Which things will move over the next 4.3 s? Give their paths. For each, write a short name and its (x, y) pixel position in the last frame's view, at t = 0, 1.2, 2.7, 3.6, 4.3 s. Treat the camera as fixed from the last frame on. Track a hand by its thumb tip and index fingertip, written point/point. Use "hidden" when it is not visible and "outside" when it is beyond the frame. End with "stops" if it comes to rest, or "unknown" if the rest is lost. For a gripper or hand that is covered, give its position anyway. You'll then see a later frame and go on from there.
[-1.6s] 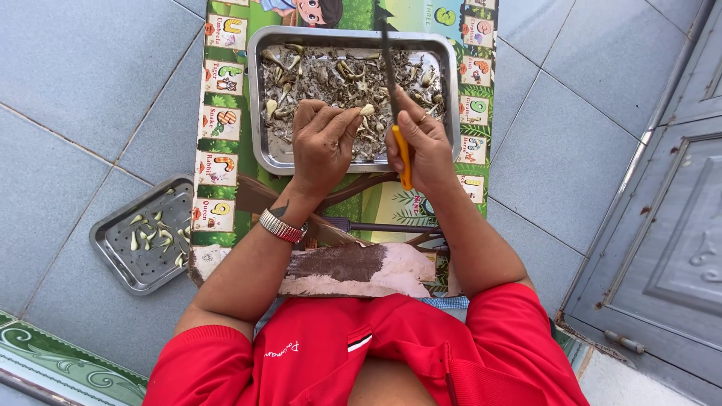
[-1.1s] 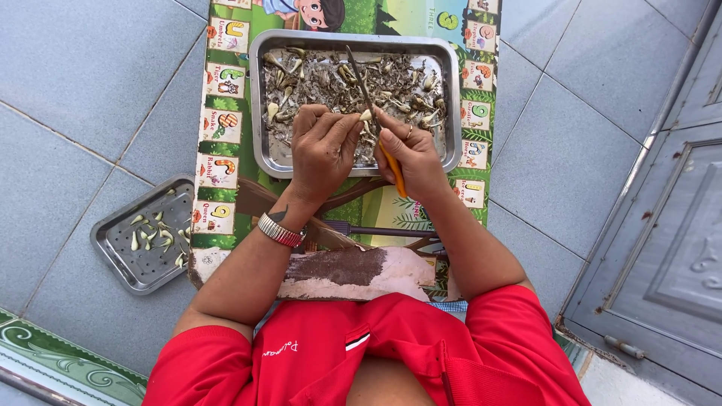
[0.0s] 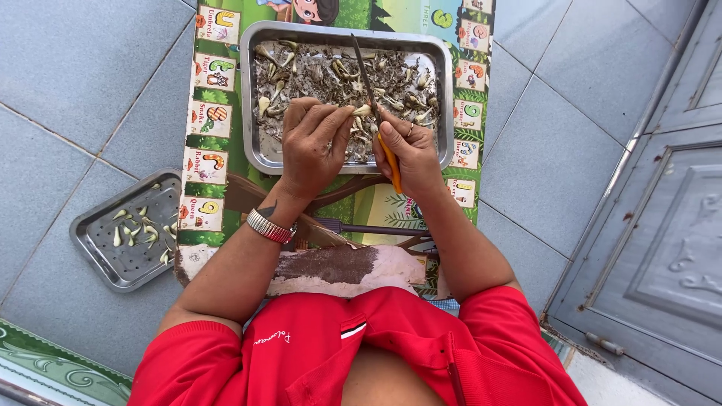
knife with orange handle: (376, 115) (376, 117) (394, 105) (397, 104) (369, 124)
left hand: (352, 116)/(353, 111) (353, 119)/(354, 120) (346, 124)/(347, 133) stops
right hand: (386, 125)/(377, 105) (385, 123)/(370, 101) (400, 115)/(389, 90) (400, 115)/(386, 90) (381, 132)/(370, 103)

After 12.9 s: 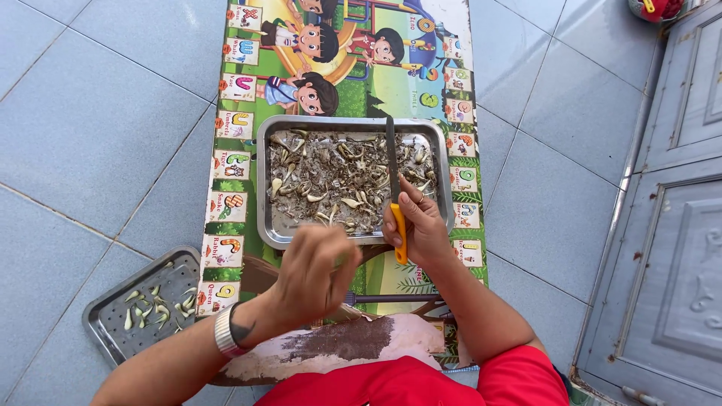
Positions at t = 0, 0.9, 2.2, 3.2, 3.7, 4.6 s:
knife with orange handle: (395, 192) (375, 214) (393, 197) (381, 216) (390, 205) (391, 193)
left hand: (350, 273)/(345, 265) (362, 202)/(360, 201) stops
right hand: (398, 202)/(393, 176) (378, 208)/(369, 184) (396, 199)/(386, 178) (384, 209)/(375, 185) (392, 201)/(381, 181) (395, 202)/(384, 179)

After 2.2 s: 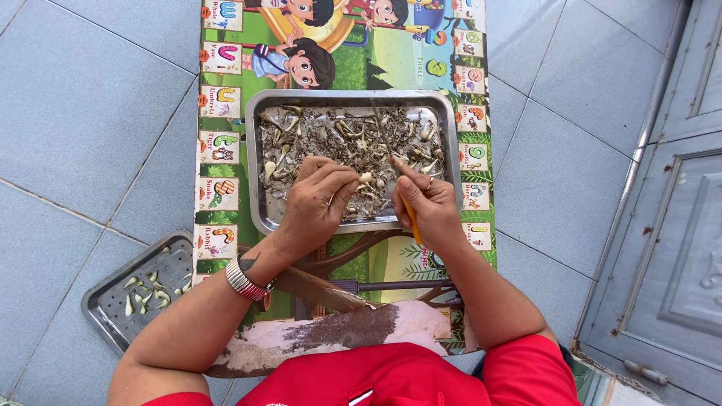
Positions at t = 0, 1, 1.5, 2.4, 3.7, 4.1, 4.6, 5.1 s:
knife with orange handle: (397, 178) (384, 200) (394, 188) (395, 174) (388, 197) (390, 191) (391, 173) (385, 190)
right hand: (400, 181)/(390, 158) (388, 192)/(377, 166) (396, 183)/(385, 161) (399, 184)/(387, 159) (388, 187)/(377, 166) (391, 183)/(380, 163) stops

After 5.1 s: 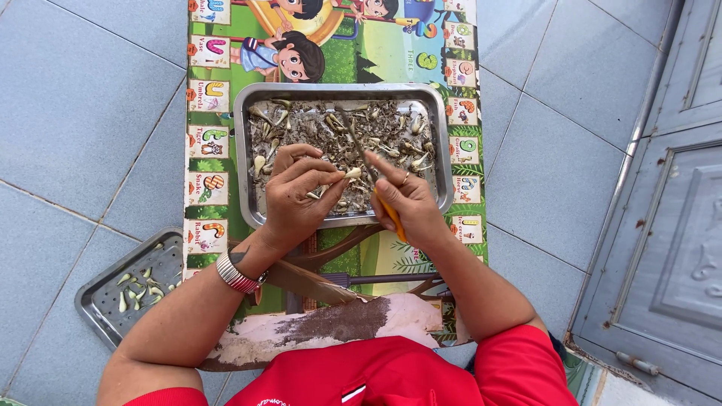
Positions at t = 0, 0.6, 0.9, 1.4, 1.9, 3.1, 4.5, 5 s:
knife with orange handle: (375, 184) (381, 177) (375, 195) (379, 171) (386, 167) (386, 196) (385, 181) (384, 194)

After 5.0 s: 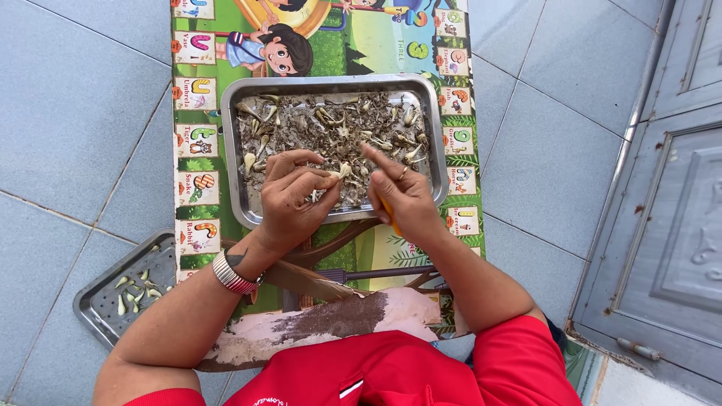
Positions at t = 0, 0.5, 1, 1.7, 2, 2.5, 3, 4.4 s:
knife with orange handle: (378, 188) (366, 201) (377, 189) (368, 198) (365, 203) (371, 195) stops
right hand: (374, 176)/(364, 146) (357, 190)/(347, 160) (372, 176)/(359, 150) (362, 187)/(352, 155) (356, 194)/(348, 159) (365, 183)/(355, 153) (372, 181)/(364, 147) (374, 179)/(362, 150)

